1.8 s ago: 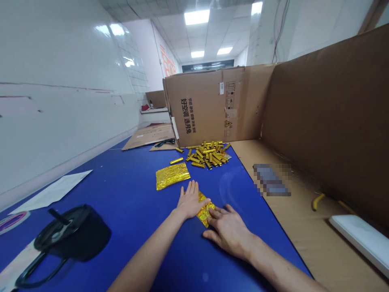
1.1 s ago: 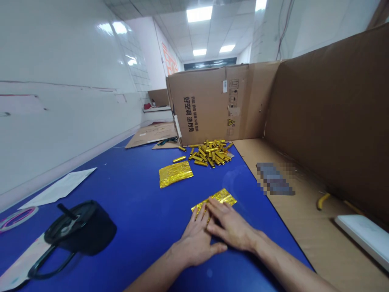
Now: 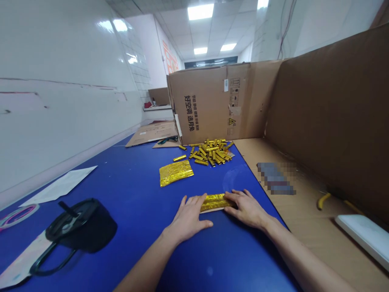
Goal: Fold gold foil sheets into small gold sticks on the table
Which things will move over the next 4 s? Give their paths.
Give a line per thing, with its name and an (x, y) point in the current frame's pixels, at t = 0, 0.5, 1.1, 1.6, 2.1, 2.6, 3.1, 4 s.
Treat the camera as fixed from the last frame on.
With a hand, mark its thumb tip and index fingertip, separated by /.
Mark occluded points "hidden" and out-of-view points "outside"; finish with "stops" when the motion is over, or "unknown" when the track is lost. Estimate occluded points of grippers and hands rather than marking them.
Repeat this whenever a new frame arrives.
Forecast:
left hand: (211, 223)/(208, 194) (208, 207)/(206, 202) (207, 218)/(209, 204) (210, 221)/(208, 212) (209, 218)/(205, 211) (196, 210)/(196, 211) (197, 206)/(199, 207) (196, 210)/(197, 205)
right hand: (227, 209)/(223, 197) (230, 196)/(225, 196) (235, 188)/(238, 198) (236, 189)/(237, 183) (227, 212)/(222, 211) (226, 204)/(229, 209) (228, 208)/(230, 213) (230, 209)/(229, 209)

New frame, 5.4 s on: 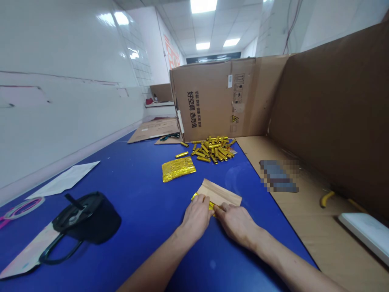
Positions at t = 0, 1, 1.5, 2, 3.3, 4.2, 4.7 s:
gold foil sheet with tan paper backing: (216, 197) (214, 203) (238, 242) (236, 240) (214, 217) (220, 210) (218, 227)
left hand: (212, 210)/(211, 201) (208, 206)/(203, 190) (231, 242)/(232, 210) (228, 240)/(221, 202) (204, 198)/(202, 202) (196, 190)/(196, 196) (214, 218)/(216, 204)
right hand: (219, 215)/(215, 212) (207, 250)/(211, 244) (230, 203)/(228, 199) (229, 199)/(230, 198) (228, 202)/(231, 210) (234, 188)/(235, 195) (227, 196)/(227, 204)

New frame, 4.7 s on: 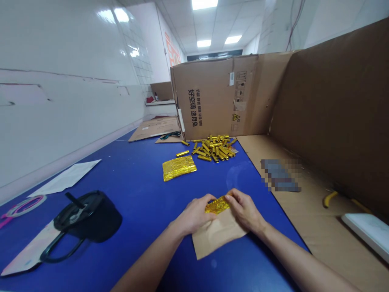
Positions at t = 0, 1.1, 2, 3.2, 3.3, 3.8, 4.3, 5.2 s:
gold foil sheet with tan paper backing: (219, 226) (220, 212) (224, 209) (229, 216) (230, 219) (231, 221) (231, 221) (230, 225)
left hand: (215, 217)/(217, 203) (227, 241)/(225, 213) (216, 216)/(222, 211) (224, 229)/(229, 224) (228, 230)/(234, 224) (230, 235)/(234, 221) (231, 235)/(231, 221) (229, 235)/(234, 223)
right hand: (228, 195)/(228, 203) (236, 224)/(231, 211) (237, 208)/(236, 211) (236, 198)/(234, 185) (236, 196)/(236, 183) (235, 196)/(235, 184) (235, 196)/(235, 184) (228, 199)/(225, 202)

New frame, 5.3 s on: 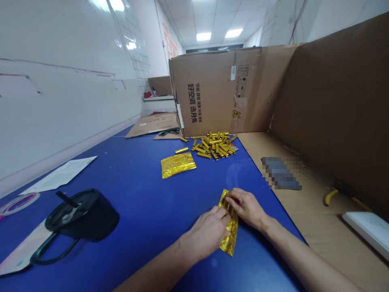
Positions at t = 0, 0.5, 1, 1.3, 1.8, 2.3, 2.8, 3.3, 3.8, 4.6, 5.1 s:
gold foil sheet with tan paper backing: (230, 223) (231, 221) (230, 224) (228, 225) (227, 223) (233, 217) (234, 214) (236, 217) (235, 216) stops
left hand: (229, 232)/(234, 221) (227, 233)/(233, 221) (229, 232)/(236, 218) (226, 235)/(233, 215) (220, 252)/(226, 232) (251, 288)/(236, 250) (260, 290)/(243, 243) (260, 288)/(245, 243) (261, 286)/(245, 245) (250, 288)/(252, 224) outside/(263, 245)
right hand: (228, 199)/(226, 204) (234, 194)/(228, 193) (227, 200)/(220, 200) (230, 204)/(220, 200) (229, 205)/(219, 201) (232, 199)/(224, 192) (232, 198)/(231, 185) (218, 212)/(215, 192) (218, 188)/(220, 173) unknown

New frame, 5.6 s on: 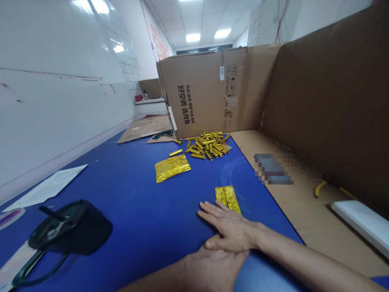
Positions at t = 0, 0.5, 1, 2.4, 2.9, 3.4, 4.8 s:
gold foil sheet with tan paper backing: (229, 207) (230, 213) (233, 218) (231, 218) (234, 221) (230, 216) (232, 220)
right hand: (210, 251)/(199, 214) (208, 187)/(209, 173) (208, 186)/(209, 172) (208, 194)/(208, 179) (209, 191)/(209, 176) unknown

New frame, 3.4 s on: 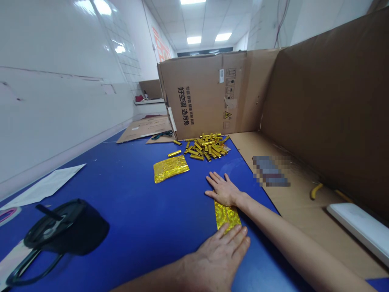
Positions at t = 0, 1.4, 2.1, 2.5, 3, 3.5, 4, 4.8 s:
gold foil sheet with tan paper backing: (227, 217) (229, 221) (228, 217) (228, 214) (224, 213) (221, 208) (223, 206) (226, 206)
left hand: outside/(251, 240) (250, 290)/(256, 251) outside/(241, 232) unknown

